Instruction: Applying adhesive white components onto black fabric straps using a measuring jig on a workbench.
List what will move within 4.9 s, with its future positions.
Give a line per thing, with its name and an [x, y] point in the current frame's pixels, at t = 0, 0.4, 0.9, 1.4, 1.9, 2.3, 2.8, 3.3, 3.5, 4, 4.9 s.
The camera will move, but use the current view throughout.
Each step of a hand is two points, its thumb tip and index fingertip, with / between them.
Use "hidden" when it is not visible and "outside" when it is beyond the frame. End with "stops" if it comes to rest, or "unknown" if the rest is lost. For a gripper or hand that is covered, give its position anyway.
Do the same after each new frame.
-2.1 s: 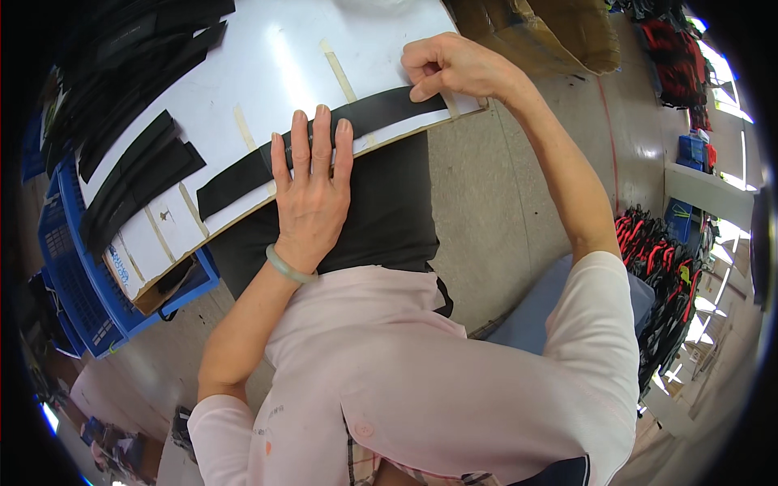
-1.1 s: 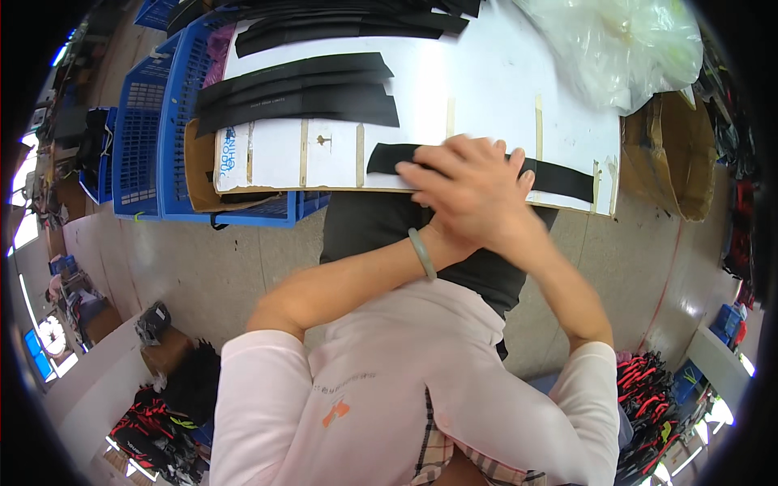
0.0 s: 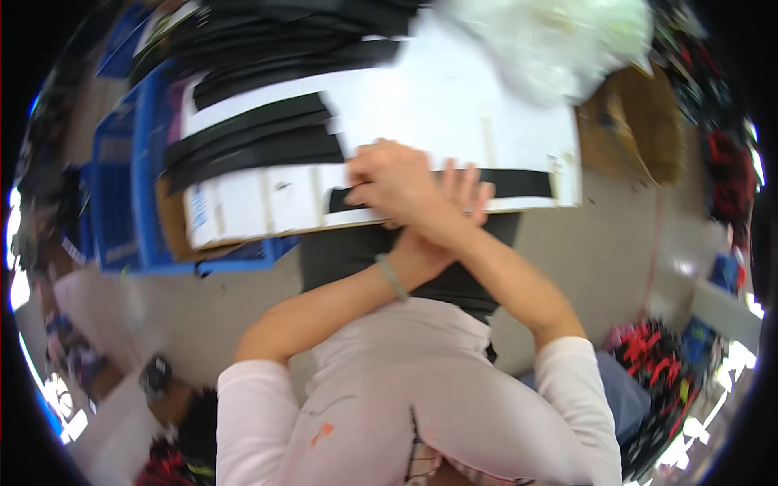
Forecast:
black fabric strap: [444, 188] [433, 186] [436, 182] [260, 122] [239, 142] stops
black fabric strap: hidden hidden hidden outside outside [237, 19] [347, 67] [397, 44] [427, 30] [414, 64] [338, 46]
left hand: [469, 223]/[483, 188] [467, 220]/[481, 183] [468, 219]/[482, 182] [273, 141]/[278, 108] [263, 154]/[261, 133] [259, 109]/[242, 75] [358, 46]/[368, 46] [363, 20]/[386, 31] [366, 12]/[398, 10] [405, 45]/[408, 78] [409, 80]/[409, 54]
right hand: [354, 197]/[361, 189] [356, 195]/[365, 186] [354, 193]/[364, 184] [476, 92]/[469, 95] [299, 9]/outside [291, 23]/[302, 29] [414, 122]/[424, 132] [430, 116]/[452, 90] [433, 121]/[460, 96] [536, 60]/[531, 50] [443, 65]/[428, 57]

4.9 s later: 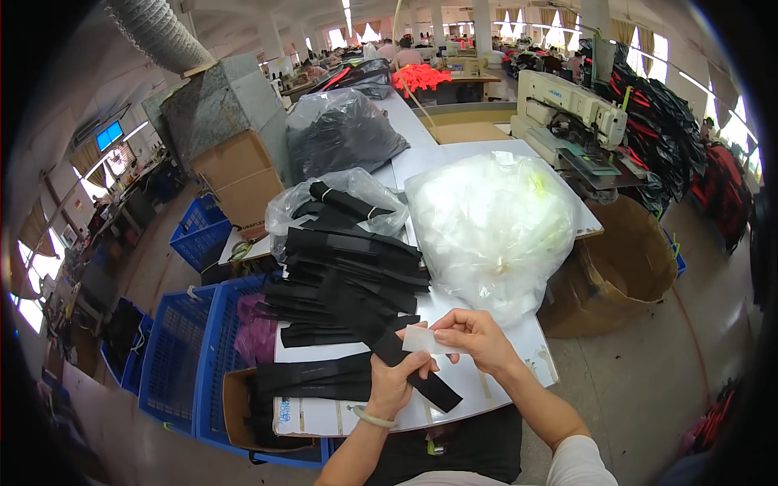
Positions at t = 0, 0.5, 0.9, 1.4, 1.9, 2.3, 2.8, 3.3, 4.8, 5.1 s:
black fabric strap: [389, 344] [393, 346] [385, 354] [378, 355] [386, 354] [377, 351] [373, 352] [373, 355] [442, 403] [467, 424]
small translucent white piece: [425, 340] [421, 344] [429, 361] [423, 372] [422, 382] [414, 373] hidden hidden hidden hidden
left hand: [423, 349]/[423, 332] [432, 346]/[424, 346] [355, 311]/[376, 331] [354, 328]/[379, 344] [362, 327]/[390, 342] [346, 326]/[377, 338] [344, 327]/[369, 340] [368, 341]/[401, 351] [460, 428]/[456, 388] [470, 442]/[462, 403]
right hand: [438, 337]/[432, 332] [435, 360]/[441, 348] [440, 373]/[452, 370] [429, 380]/[446, 376] [424, 376]/[435, 371] [417, 407]/[416, 378] [414, 411]/[411, 375] [423, 406]/[423, 387] [474, 413]/[471, 407] [473, 419]/[470, 412]

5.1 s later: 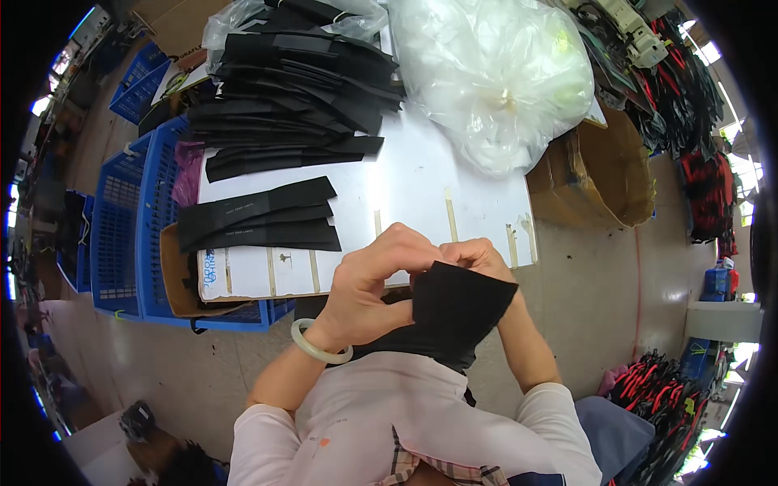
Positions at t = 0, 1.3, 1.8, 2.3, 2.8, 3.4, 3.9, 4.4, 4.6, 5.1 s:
black fabric strap: [447, 304] [396, 244] [419, 206] [412, 225] [408, 283] [413, 284] [423, 239] [388, 220] [399, 203] [487, 185]
left hand: [444, 327]/[442, 268] [386, 194]/[348, 147] [421, 236]/[416, 192] [429, 256]/[433, 233] [366, 343]/[420, 289] [373, 339]/[417, 294] [430, 266]/[441, 263] [376, 191]/[405, 194] [381, 194]/[406, 200] outside
right hand: [441, 286]/[437, 277] [413, 254]/[413, 245] [407, 216]/[426, 181] [439, 218]/[435, 178] [440, 294]/[431, 253] [435, 283]/[418, 224] [426, 203]/[453, 213] [417, 254]/[422, 251] [432, 239]/[438, 229] [493, 227]/[504, 226]

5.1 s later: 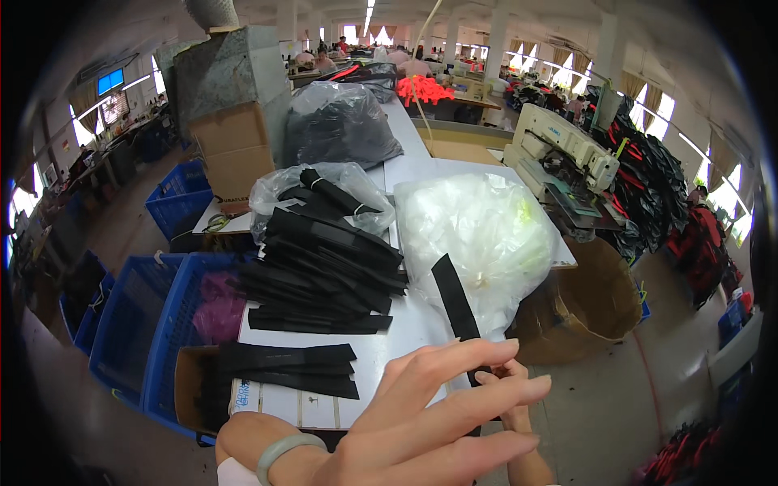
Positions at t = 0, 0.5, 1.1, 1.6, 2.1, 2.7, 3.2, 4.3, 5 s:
black fabric strap: [472, 346] [464, 342] [431, 377] [437, 387] [435, 388] [428, 396] [428, 402] [418, 403] [429, 400]
left hand: [441, 465]/[522, 445] [488, 468]/[542, 442] [424, 390]/[431, 371] [413, 403]/[421, 386] [408, 396]/[408, 385] [426, 432]/[439, 403] [427, 427]/[443, 402] stops
right hand: [478, 376]/[487, 374] [470, 367]/[478, 362] [461, 383]/[464, 377] [458, 400]/[457, 389] [458, 390]/[462, 382] [464, 418]/[461, 397] [463, 418]/[459, 399] [470, 407]/[466, 395] [472, 398]/[472, 385]

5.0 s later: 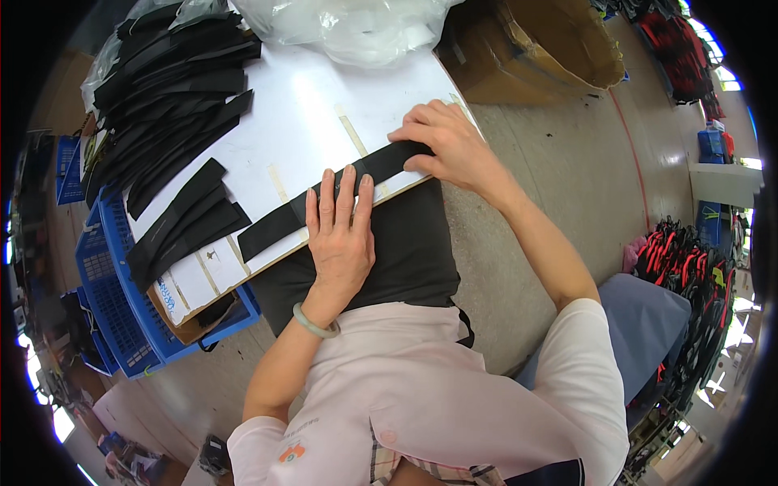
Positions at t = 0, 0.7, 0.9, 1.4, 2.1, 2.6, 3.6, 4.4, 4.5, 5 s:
black fabric strap: [337, 188] [336, 193] [345, 191] [332, 194] [331, 196] [175, 228] [164, 233] stops
black fabric strap: hidden hidden hidden hidden hidden hidden [185, 136] [195, 127] stops
left hand: [363, 218]/[368, 179] [360, 217]/[366, 180] [377, 218]/[378, 182] [384, 217]/[387, 185] [396, 213]/[390, 174] [202, 237]/[192, 222] [143, 135]/[157, 112] [184, 98]/[208, 90] [191, 93]/[216, 87] [154, 103]/[188, 101]
right hand: [412, 162]/[405, 142] [415, 150]/[427, 135] [428, 154]/[440, 138] [297, 215]/[293, 199] [294, 212]/[290, 202] [306, 95]/[310, 98] [262, 117]/[258, 112] [271, 141]/[279, 138] [280, 138]/[287, 136] [262, 131]/[263, 112]

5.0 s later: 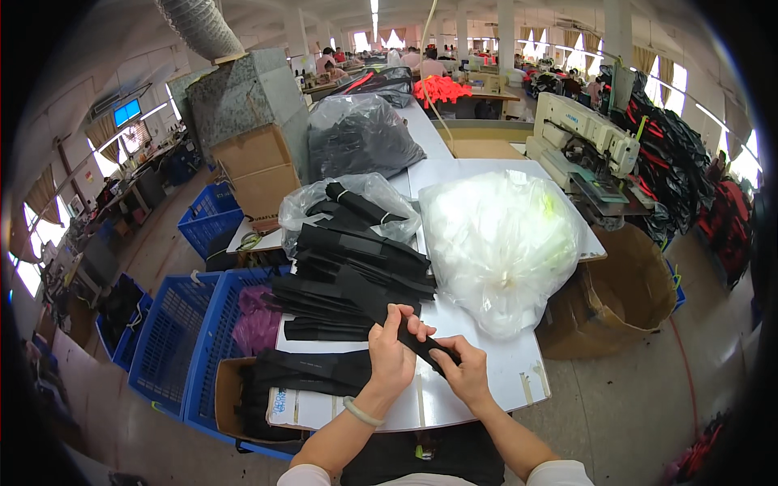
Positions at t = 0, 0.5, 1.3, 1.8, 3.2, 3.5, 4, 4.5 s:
black fabric strap: [404, 330] [396, 361] [401, 377] [430, 369] [392, 374] [387, 372] [387, 376] [381, 373]
small translucent white piece: hidden hidden hidden [461, 379] [430, 400] [421, 402] [424, 396] [423, 394]
left hand: [390, 304]/[409, 318] [404, 344]/[412, 347] [410, 356]/[411, 375] [463, 383]/[466, 363] [362, 336]/[385, 358] [356, 335]/[379, 355] [359, 337]/[378, 360] [348, 339]/[373, 360]
right hand: [433, 354]/[438, 344] [415, 390]/[424, 369] [504, 310]/[508, 309] [480, 381]/[476, 387] [431, 406]/[444, 402] [429, 409]/[441, 405] [428, 398]/[436, 393] [433, 409]/[444, 398]

